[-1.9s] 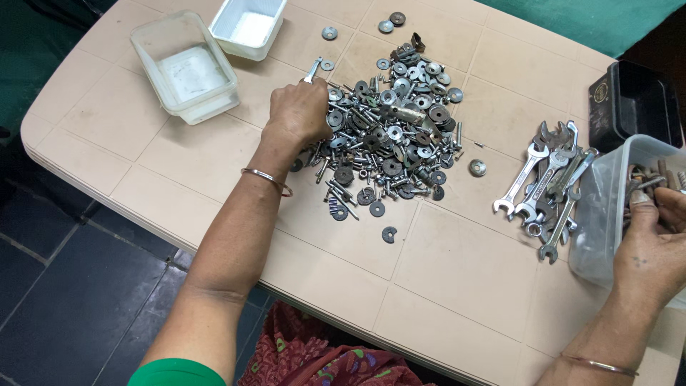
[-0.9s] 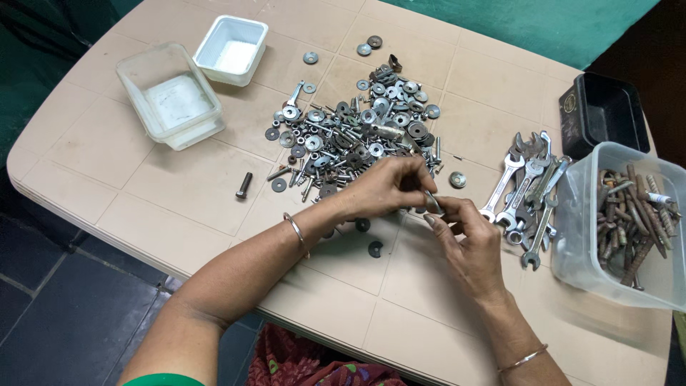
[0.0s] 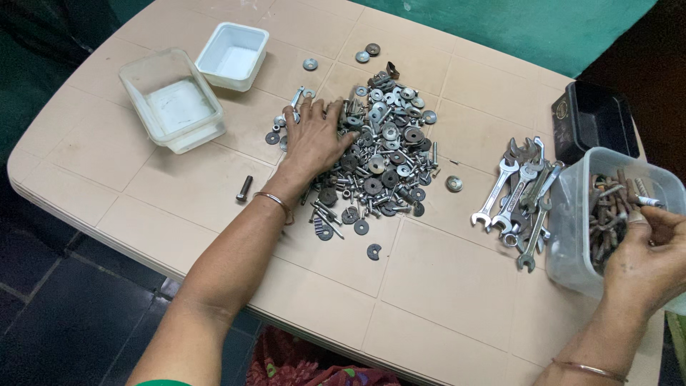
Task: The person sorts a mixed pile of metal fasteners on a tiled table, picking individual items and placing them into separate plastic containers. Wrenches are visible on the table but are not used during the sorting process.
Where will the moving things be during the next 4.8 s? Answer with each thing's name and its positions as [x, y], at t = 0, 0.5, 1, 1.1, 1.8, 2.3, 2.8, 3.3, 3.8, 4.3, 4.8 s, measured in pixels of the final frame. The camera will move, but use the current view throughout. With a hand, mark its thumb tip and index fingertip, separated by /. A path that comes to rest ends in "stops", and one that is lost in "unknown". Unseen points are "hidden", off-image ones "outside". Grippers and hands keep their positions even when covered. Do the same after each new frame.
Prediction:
thin metal nail: hidden hidden hidden hidden hidden hidden [452, 158] [565, 192] hidden hidden hidden
tarnished metal bracket: [356, 113] [343, 102] [337, 101] stops
left hand: [355, 136]/[339, 98] [333, 113]/[331, 93] [342, 152]/[344, 136] [344, 150]/[346, 133] [376, 124]/[374, 115] [394, 121]/[386, 111] [458, 168]/[467, 158] [463, 189]/[464, 156] [416, 143]/[411, 130] [455, 172]/[454, 163] [461, 154]/[461, 150]
right hand: [638, 232]/[641, 225] [643, 229]/[641, 222] [603, 216]/[604, 216] [591, 213]/[595, 212] [519, 201]/[523, 201] [492, 206]/[492, 203] [492, 197]/[498, 191] [575, 204]/[580, 201] [659, 231]/[675, 226] [665, 221]/[675, 223] [497, 206]/[500, 201]

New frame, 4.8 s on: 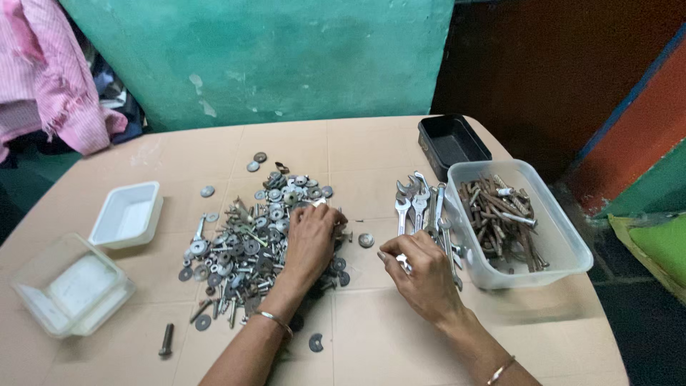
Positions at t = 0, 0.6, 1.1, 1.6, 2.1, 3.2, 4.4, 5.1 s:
thin metal nail: hidden [387, 255] [507, 214] hidden hidden hidden hidden hidden
left hand: [341, 225]/[341, 221] [374, 258]/[377, 249] [305, 228]/[304, 224] [303, 251]/[302, 243] [300, 250]/[297, 243] [307, 250]/[299, 242] [306, 233]/[306, 225] [310, 242]/[302, 234]
right hand: [384, 256]/[385, 251] [387, 258]/[385, 249] [508, 223]/[513, 219] [501, 223]/[502, 220] [499, 227]/[495, 222] [408, 250]/[413, 236] [405, 260]/[404, 248] [405, 260]/[405, 252]

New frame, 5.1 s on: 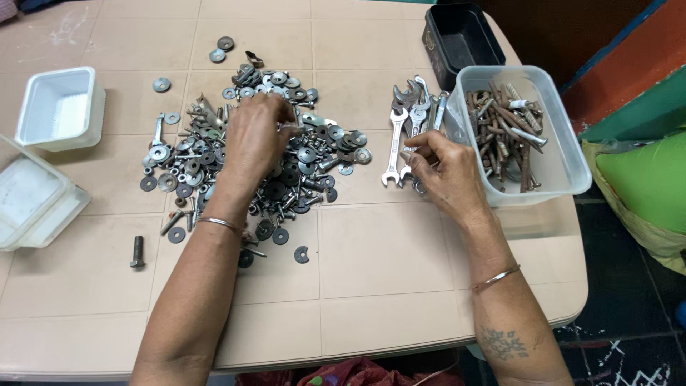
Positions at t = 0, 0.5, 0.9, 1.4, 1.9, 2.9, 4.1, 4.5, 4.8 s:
thin metal nail: hidden hidden [345, 133] [395, 142] [556, 109] hidden hidden hidden hidden
left hand: [299, 130]/[289, 119] [332, 166]/[319, 150] [346, 135]/[340, 140] [385, 144]/[383, 143] [331, 123]/[324, 117] [298, 132]/[291, 112] [303, 131]/[289, 123] [301, 124]/[292, 122] [328, 104]/[327, 105]
right hand: [408, 158]/[409, 149] [399, 159]/[400, 149] [390, 154]/[398, 138] [398, 149]/[402, 137] [554, 119]/[568, 114] [518, 110]/[525, 111] [507, 115]/[513, 114] [507, 116]/[513, 116] [484, 119]/[489, 123]

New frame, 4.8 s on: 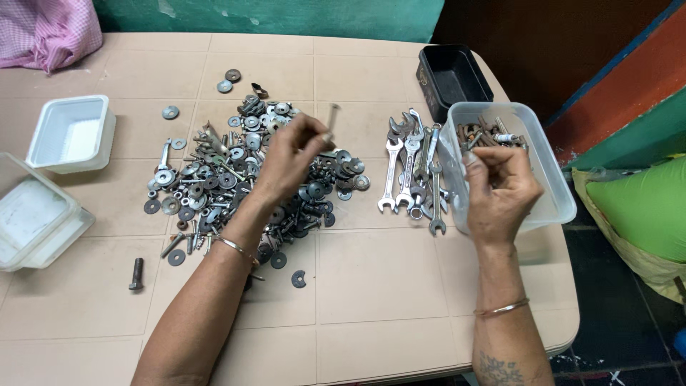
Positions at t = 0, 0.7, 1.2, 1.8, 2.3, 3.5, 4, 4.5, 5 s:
long metal nail: [332, 120] [388, 182] [550, 124] hidden hidden hidden hidden hidden hidden
long silver nail: hidden hidden hidden hidden hidden [357, 164] [399, 173] hidden hidden
left hand: [328, 135]/[326, 136] [374, 184]/[373, 173] [300, 150]/[290, 127] [315, 151]/[315, 137] [302, 159]/[300, 149] [345, 168]/[341, 164] [358, 167]/[354, 160] [333, 184]/[316, 153] [344, 185]/[337, 169]
right hand: [471, 150]/[476, 154] [404, 185]/[398, 180] [522, 149]/[529, 141] [508, 147]/[510, 147] [480, 148]/[483, 151] [424, 171]/[426, 164] [408, 179]/[404, 173] [524, 148]/[532, 132] [498, 149]/[505, 142]

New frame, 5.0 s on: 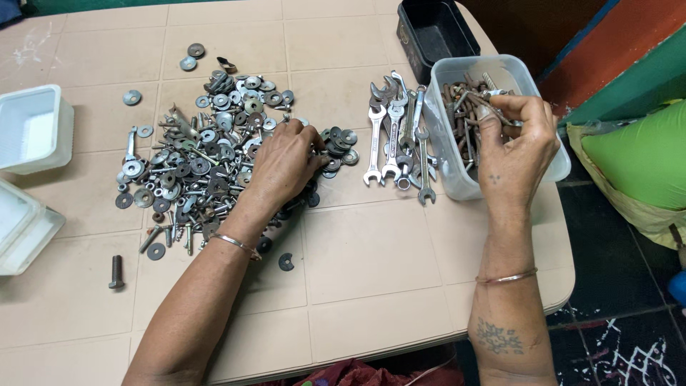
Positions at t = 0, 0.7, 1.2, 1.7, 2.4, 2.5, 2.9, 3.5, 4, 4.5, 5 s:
short metal nail: hidden hidden hidden hidden hidden hidden hidden [365, 158] [466, 106] hidden hidden
left hand: [325, 163]/[316, 146] [348, 174]/[348, 148] [270, 127]/[252, 121] [300, 161]/[290, 129] [296, 193]/[297, 181] [292, 192]/[296, 178] [302, 182]/[301, 164] [359, 151]/[358, 146] [309, 121]/[297, 109] [288, 130]/[281, 117] [304, 142]/[320, 126]
right hand: [485, 113]/[493, 105] [474, 110]/[477, 111] [471, 112]/[472, 114] [467, 113]/[468, 114] [469, 113]/[472, 113] [466, 113]/[470, 115] [458, 114]/[463, 116] [377, 161]/[383, 144] [468, 115]/[475, 109] [494, 118]/[507, 109] [492, 114]/[502, 106]

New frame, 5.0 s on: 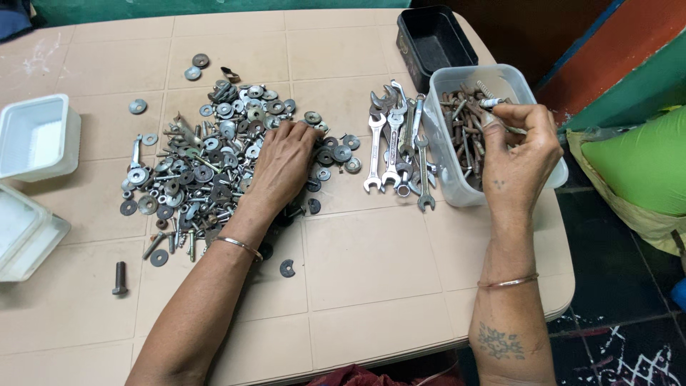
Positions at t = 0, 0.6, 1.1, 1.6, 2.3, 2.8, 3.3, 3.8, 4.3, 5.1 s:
dark rusty nail: hidden hidden hidden hidden hidden [289, 106] [373, 156] [513, 108] hidden hidden
left hand: [304, 148]/[319, 133] [316, 129]/[316, 128] [309, 140]/[300, 122] [251, 114]/[218, 85] [227, 111]/[218, 99] [277, 90]/[275, 85] [373, 144]/[372, 138] [296, 107]/[290, 96] [269, 96]/[257, 81] [277, 115]/[264, 105]
right hand: [489, 120]/[498, 112] [468, 117]/[472, 118] [436, 129]/[442, 131] [432, 132]/[440, 130] [434, 132]/[439, 131] [419, 133]/[423, 137] [372, 169]/[380, 156] [505, 121]/[522, 117] [505, 127]/[524, 115] [511, 122]/[522, 114]

